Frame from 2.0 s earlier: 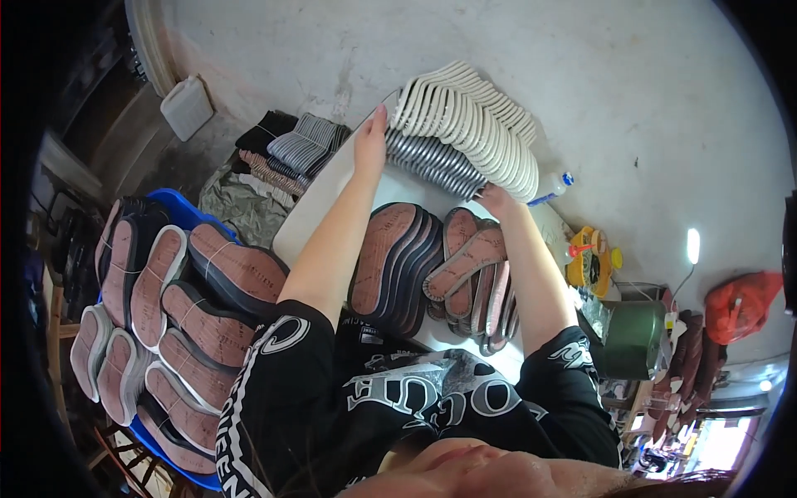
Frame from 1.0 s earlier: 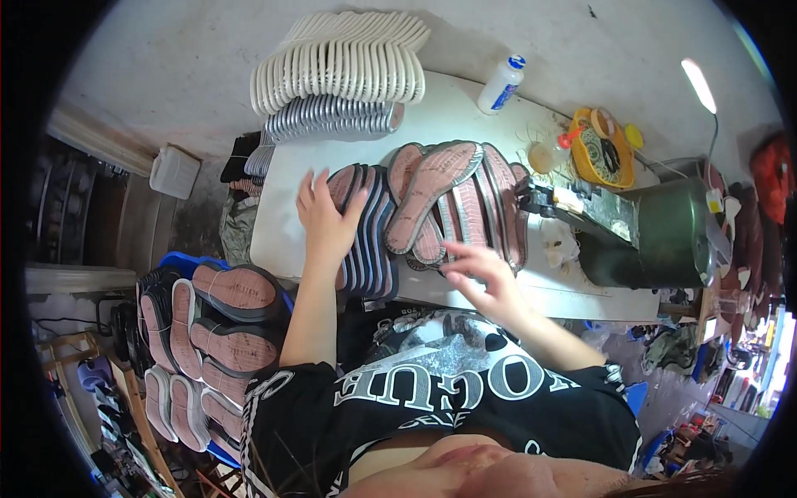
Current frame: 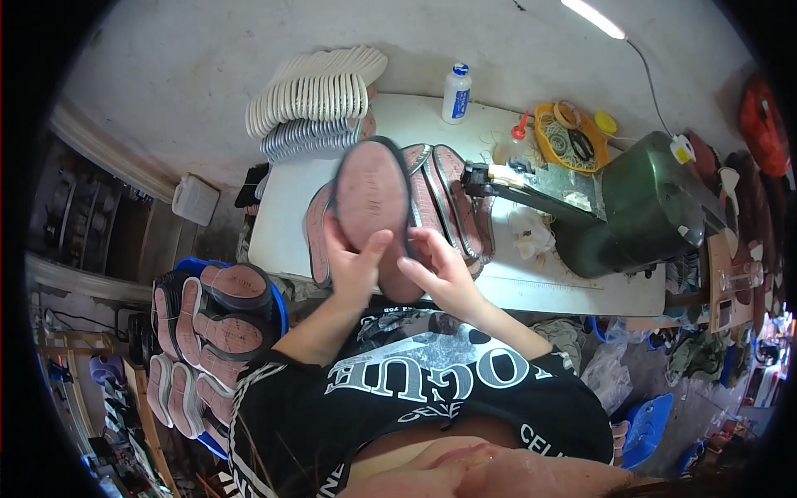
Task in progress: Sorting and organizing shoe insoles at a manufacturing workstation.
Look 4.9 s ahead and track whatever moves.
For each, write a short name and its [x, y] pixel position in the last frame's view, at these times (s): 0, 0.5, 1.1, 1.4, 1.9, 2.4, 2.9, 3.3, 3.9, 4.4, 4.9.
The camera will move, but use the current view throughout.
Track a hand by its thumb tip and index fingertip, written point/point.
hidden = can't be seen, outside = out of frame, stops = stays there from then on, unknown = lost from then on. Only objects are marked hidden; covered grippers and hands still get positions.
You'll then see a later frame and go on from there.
pink insole with dark gray edging: [380, 218] [466, 249] [476, 205] [487, 190] [488, 163] [478, 168] [439, 199] [498, 218] [489, 176] [482, 179] [479, 167]
left hand: [386, 232]/[341, 198] [467, 204]/[472, 184] [468, 159]/[463, 152] [482, 143]/[483, 142] [501, 128]/[490, 108] [486, 171]/[474, 159] [486, 181]/[463, 189] [497, 176]/[473, 199] [491, 179]/[478, 164] [482, 163]/[455, 138] [479, 170]/[477, 153]
right hand: [416, 249]/[409, 245] [476, 236]/[454, 236] [502, 241]/[476, 258] [493, 244]/[468, 254] [496, 201]/[465, 208] [501, 189]/[468, 191] [506, 183]/[482, 189] [493, 243]/[479, 241] [487, 204]/[470, 202] [476, 218]/[456, 221] [498, 191]/[470, 191]

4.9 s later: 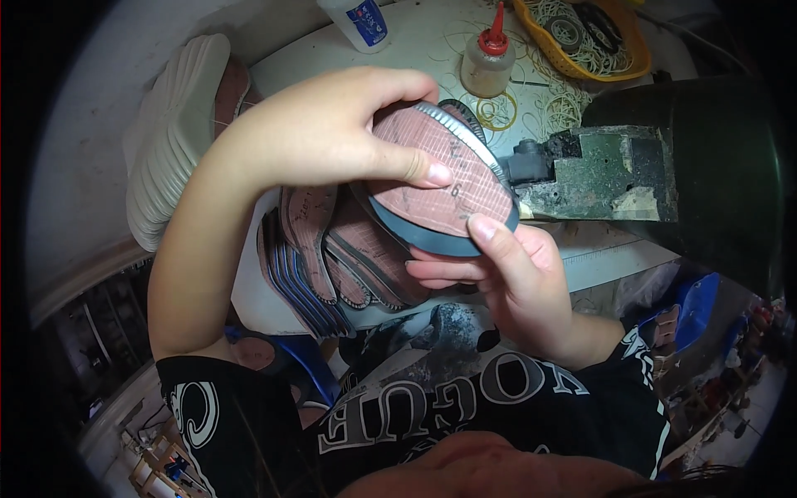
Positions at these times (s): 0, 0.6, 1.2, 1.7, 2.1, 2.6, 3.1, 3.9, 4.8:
pink insole with dark gray edging: [430, 181] [445, 239] [463, 220] [327, 242] [300, 214] [300, 214] [300, 214] [300, 214] hidden
pink insole with dark gray edging: [265, 306] [265, 306] [265, 306] [265, 306] [235, 300] [387, 382] [428, 273] [478, 220] [443, 224]
left hand: [433, 178]/[423, 118] [470, 208]/[412, 240] [461, 172]/[406, 205] [238, 251]/[230, 248] [274, 274]/[229, 278] [372, 317]/[394, 231] [436, 214]/[416, 172] [440, 74]/[441, 80] [463, 193]/[420, 164]
right hand: [481, 218]/[429, 223] [443, 270]/[432, 248] [503, 299]/[485, 299] [379, 301]/[381, 257] [415, 320]/[409, 302] [488, 396]/[412, 322] [464, 256]/[468, 265] [489, 285]/[463, 306] [497, 212]/[441, 225]

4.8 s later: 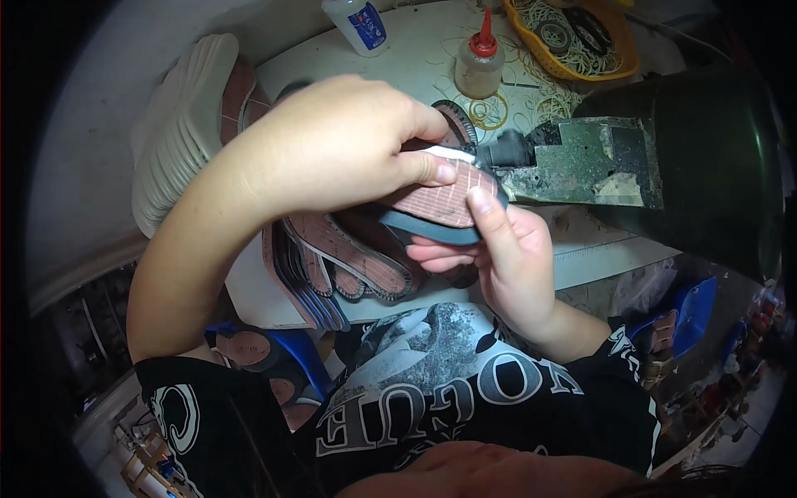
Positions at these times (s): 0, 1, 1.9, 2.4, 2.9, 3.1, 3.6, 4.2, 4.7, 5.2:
pink insole with dark gray edging: [423, 199] [392, 248] [443, 174] [443, 172] [423, 173] [413, 182] [396, 224] [442, 222] [414, 185] [372, 334]
left hand: [446, 176]/[408, 153] [434, 150]/[408, 181] [449, 145]/[438, 129] [438, 142]/[377, 62] [421, 160]/[392, 115] [399, 167]/[353, 137] [419, 195]/[368, 207] [440, 206]/[405, 235] [397, 125]/[390, 163] [366, 313]/[420, 317]
right hand: [479, 195]/[427, 209] [465, 169]/[437, 193] [457, 215]/[431, 211] [431, 255]/[417, 236] [458, 214]/[422, 211] [465, 205]/[424, 213] [464, 186]/[429, 203] [463, 249]/[441, 239] [419, 272]/[414, 272] [396, 357]/[454, 343]

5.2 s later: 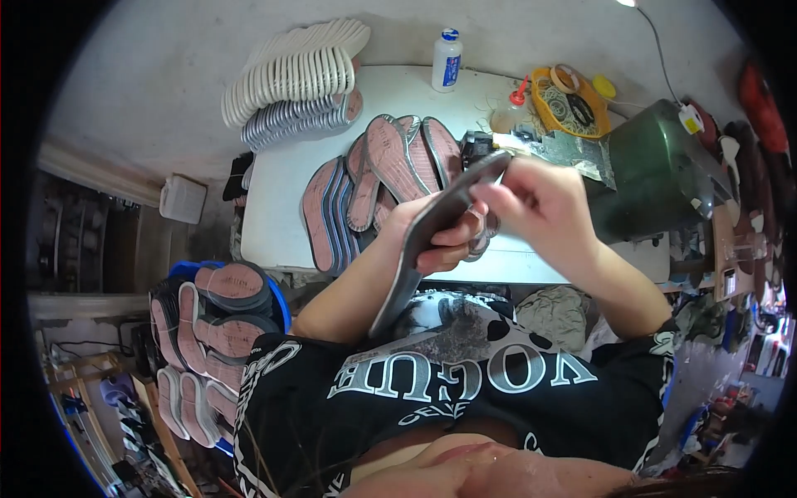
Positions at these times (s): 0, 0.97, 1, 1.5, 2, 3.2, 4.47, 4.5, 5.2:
pink insole with dark gray edging: [430, 230] [393, 145] [393, 145] [393, 145] [393, 145] [393, 145] hidden hidden hidden
pink insole with dark gray edging: [316, 214] [320, 200] [317, 197] [408, 207] [452, 199] [509, 149] [449, 173] [450, 179] [497, 173]
left hand: [449, 189]/[485, 198] [322, 203]/[285, 196] [320, 199]/[280, 190] [411, 187]/[395, 158] [457, 158]/[459, 147] [497, 98]/[496, 112] [498, 143]/[470, 152] [499, 142]/[471, 154] [500, 116]/[464, 134]
right hand: [478, 200]/[512, 204] [459, 258]/[450, 245] [457, 252]/[447, 239] [438, 235]/[432, 212] [480, 206]/[473, 208] [519, 194]/[493, 204] [517, 146]/[494, 156] [517, 147]/[496, 156] [501, 211]/[485, 207]

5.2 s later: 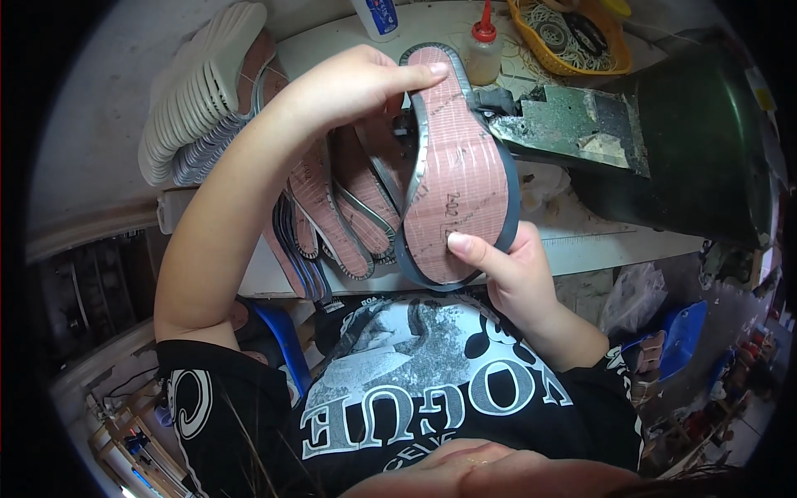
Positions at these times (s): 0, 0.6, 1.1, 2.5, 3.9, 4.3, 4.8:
pink insole with dark gray edging: [451, 172] [441, 138] [428, 132] [444, 176] [280, 185] stops
pink insole with dark gray edging: hidden hidden hidden hidden [346, 238] [417, 300] [413, 196]
left hand: [445, 75]/[402, 109] [462, 129]/[433, 112] [438, 123]/[435, 96] [444, 141]/[398, 155] [328, 277]/[321, 227] [393, 239]/[420, 193] [373, 131]/[389, 114]
right hand: [455, 244]/[437, 230] [439, 202]/[417, 204] [464, 170]/[424, 183] [479, 245]/[463, 248] [371, 285]/[363, 245] [447, 311]/[404, 237] [456, 228]/[432, 236]

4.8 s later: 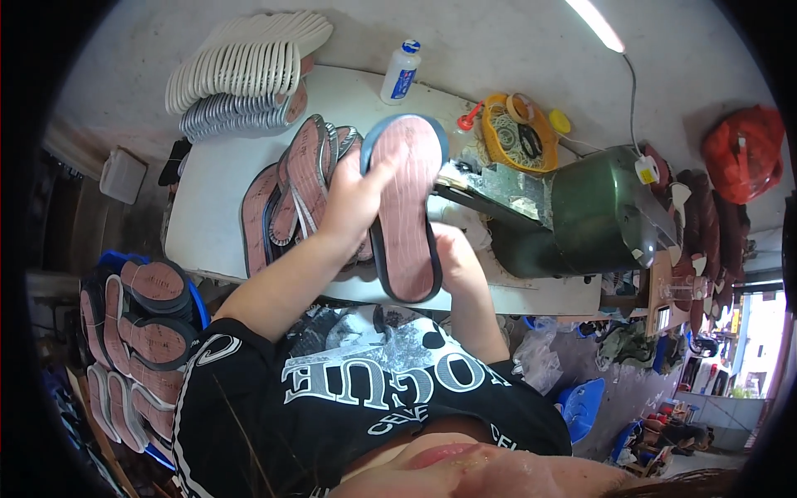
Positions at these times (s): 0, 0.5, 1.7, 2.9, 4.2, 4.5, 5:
pink insole with dark gray edging: [403, 205] [433, 190] [394, 165] [426, 185] [403, 166] [390, 203] [423, 207]
left hand: [399, 152]/[404, 149] [439, 129]/[441, 136] [434, 164]/[415, 149] [437, 130]/[408, 146] [425, 164]/[404, 152] [419, 183]/[385, 183] [428, 173]/[395, 191]
right hand: [428, 233]/[403, 241] [441, 239]/[417, 251] [460, 173]/[426, 181] [429, 213]/[414, 208] [448, 184]/[414, 183] [444, 185]/[422, 189] [440, 195]/[423, 192]

